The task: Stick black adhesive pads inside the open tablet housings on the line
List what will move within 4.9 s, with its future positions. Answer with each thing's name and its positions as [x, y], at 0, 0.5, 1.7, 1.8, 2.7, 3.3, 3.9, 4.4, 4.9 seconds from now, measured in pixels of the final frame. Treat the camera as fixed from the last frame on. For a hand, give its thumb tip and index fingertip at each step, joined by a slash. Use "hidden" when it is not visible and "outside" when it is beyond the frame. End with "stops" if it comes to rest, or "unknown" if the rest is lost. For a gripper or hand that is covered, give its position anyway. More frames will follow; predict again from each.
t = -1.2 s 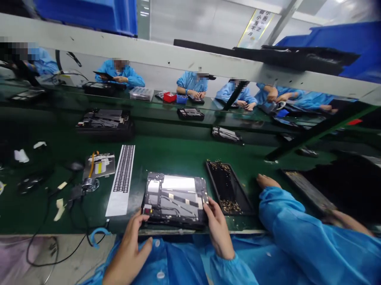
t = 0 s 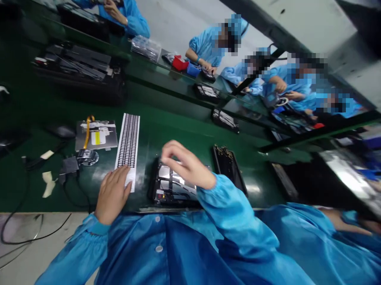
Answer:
left hand: [132, 182]/[133, 169] [174, 212]/[181, 207] [174, 210]/[181, 205] [174, 210]/[180, 204] [179, 203]/[182, 202] [178, 207]/[183, 203] [127, 181]/[129, 168] [128, 180]/[128, 167] [175, 200]/[182, 192]
right hand: [159, 164]/[159, 167] [189, 206]/[185, 205] [184, 203]/[181, 202] [187, 204]/[183, 202] [188, 202]/[186, 201] [186, 213]/[185, 202] [131, 167]/[133, 169] [127, 163]/[129, 164] [225, 203]/[223, 205]

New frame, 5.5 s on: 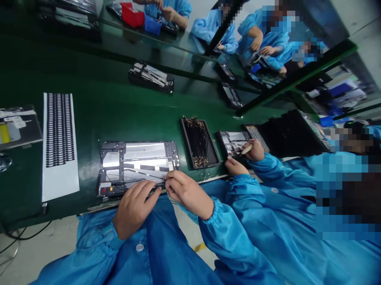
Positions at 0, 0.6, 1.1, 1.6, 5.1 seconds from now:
open black tablet housing: [151, 77] [151, 77] [151, 77] [151, 77] [147, 117]
left hand: [153, 196]/[160, 190] [155, 195]/[163, 189] [162, 190]/[164, 188] [160, 189]/[164, 188] unknown
right hand: [167, 185]/[165, 188] [169, 187]/[166, 187] [170, 185]/[168, 186] [170, 186]/[167, 185] [170, 121]/[167, 119]

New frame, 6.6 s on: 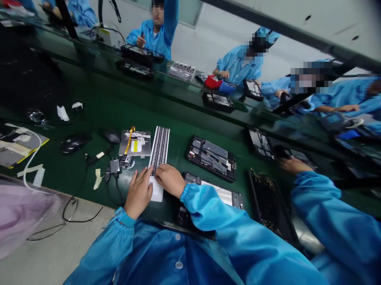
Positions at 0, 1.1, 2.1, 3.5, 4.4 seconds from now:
left hand: [150, 182]/[153, 167] [189, 230]/[200, 225] [198, 229]/[205, 226] [201, 227]/[207, 225] [203, 225]/[208, 224]
right hand: [156, 175]/[156, 177] [215, 231]/[211, 231] [212, 227]/[208, 223] [213, 228]/[212, 226] [213, 227]/[210, 223]

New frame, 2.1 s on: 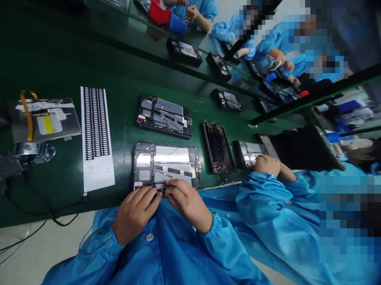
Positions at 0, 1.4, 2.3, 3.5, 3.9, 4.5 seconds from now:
left hand: [154, 203]/[161, 196] [157, 199]/[163, 195] [159, 196]/[163, 194] [114, 191]/[117, 181] [97, 176]/[96, 162] [158, 196]/[164, 187]
right hand: [167, 195]/[164, 193] [169, 194]/[168, 194] [169, 194]/[166, 192] [150, 191]/[144, 183] [101, 156]/[104, 158] [202, 190]/[199, 191]

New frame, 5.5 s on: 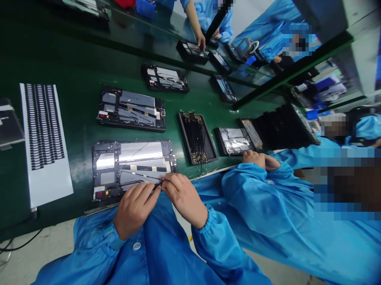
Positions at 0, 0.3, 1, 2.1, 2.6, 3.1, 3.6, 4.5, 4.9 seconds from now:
open black tablet housing: [134, 169] [134, 169] [134, 169] [133, 174] [126, 110] [129, 111] stops
open black tablet housing: [166, 78] [166, 78] [166, 78] [166, 78] [166, 78] [118, 63] [129, 71] [137, 165] [137, 165]
left hand: [154, 197]/[160, 190] [154, 196]/[160, 189] [157, 189]/[160, 188] [93, 194]/[75, 173] [95, 107]/[90, 97] [95, 70]/[91, 70] [41, 107]/[46, 92] [24, 192]/[12, 164] [29, 190]/[17, 163]
right hand: [162, 187]/[159, 186] [167, 189]/[165, 186] [167, 187]/[164, 186] [179, 176]/[175, 165] [157, 106]/[158, 106] [145, 75]/[147, 79] [183, 87]/[175, 97] [33, 181]/[34, 181] [29, 177]/[31, 176]

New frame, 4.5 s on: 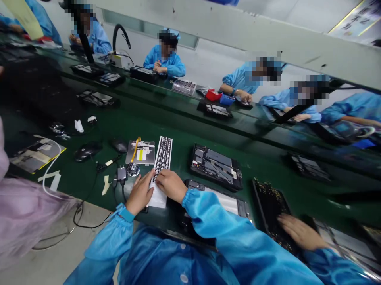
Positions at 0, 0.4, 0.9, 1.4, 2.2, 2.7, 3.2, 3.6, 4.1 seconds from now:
left hand: [151, 186]/[156, 169] [152, 187]/[155, 169] [180, 207]/[185, 198] [203, 236]/[210, 232] [203, 235]/[210, 232] [205, 236]/[212, 233] stops
right hand: [158, 183]/[157, 183] [155, 179]/[154, 179] [229, 225]/[227, 227] [216, 233]/[213, 232] [214, 233]/[212, 231] [214, 233]/[211, 229] [216, 233]/[214, 230] [218, 235]/[216, 232] [219, 235]/[215, 231]

